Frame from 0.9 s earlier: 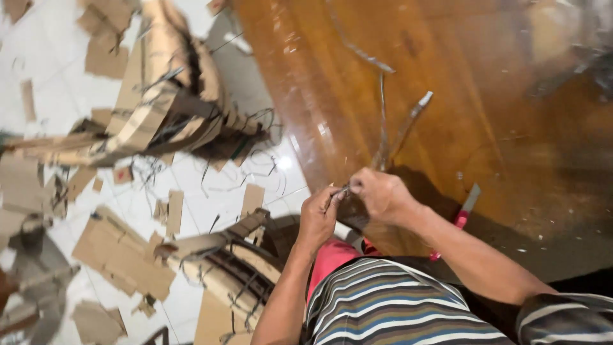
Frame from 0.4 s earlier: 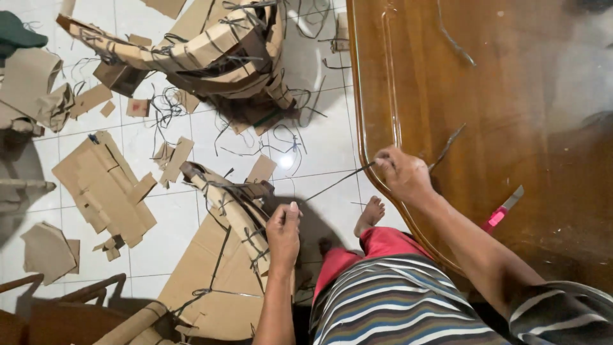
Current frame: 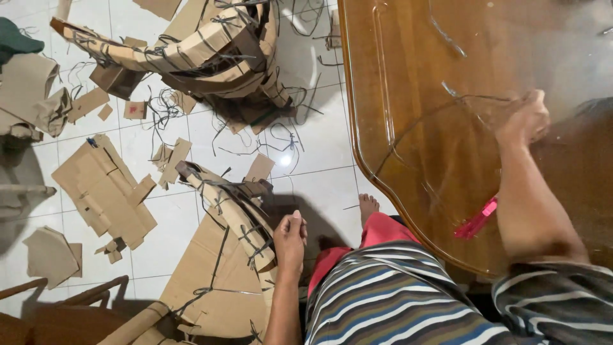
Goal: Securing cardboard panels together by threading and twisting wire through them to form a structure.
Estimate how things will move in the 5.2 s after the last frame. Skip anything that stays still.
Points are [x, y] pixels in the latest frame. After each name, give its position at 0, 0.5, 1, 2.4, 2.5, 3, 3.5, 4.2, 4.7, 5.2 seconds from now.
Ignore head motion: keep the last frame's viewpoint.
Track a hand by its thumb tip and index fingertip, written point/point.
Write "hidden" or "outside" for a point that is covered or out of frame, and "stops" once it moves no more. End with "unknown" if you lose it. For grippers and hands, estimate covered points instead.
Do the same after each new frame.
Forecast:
dark tying strip: [450, 102] [438, 109] stops
dark tying strip: [436, 25] [432, 22] [292, 246] [190, 340] [193, 337] [203, 304] [227, 278] [291, 193] [331, 73] [301, 80]
left hand: [297, 214]/[304, 229] [316, 212]/[323, 218] [265, 228]/[282, 228] outside outside outside outside/[178, 343] [188, 340]/[195, 332] [231, 224]/[224, 225] [209, 182]/[193, 187]
right hand: [514, 107]/[513, 97] [448, 52]/[450, 47] [315, 255]/[316, 251] [220, 244]/[223, 241] [224, 240]/[227, 239] [243, 215]/[243, 218] [289, 197]/[286, 201] [356, 141]/[346, 129] unknown

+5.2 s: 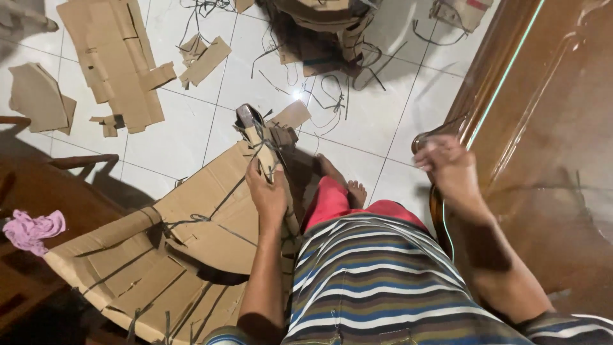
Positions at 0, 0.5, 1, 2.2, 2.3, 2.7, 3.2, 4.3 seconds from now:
dark tying strip: [425, 95] [389, 76] hidden hidden hidden hidden hidden hidden
cardboard-wrapped curved chair: [316, 19] [316, 19] [316, 19] outside outside outside outside outside
left hand: [279, 166]/[255, 159] [246, 156]/[246, 149] [243, 85]/[221, 87] outside outside outside outside [222, 11]/[221, 26]
right hand: [431, 146]/[428, 141] [524, 65]/[513, 71] outside outside outside outside [155, 29]/[171, 30] [104, 114]/[118, 120]

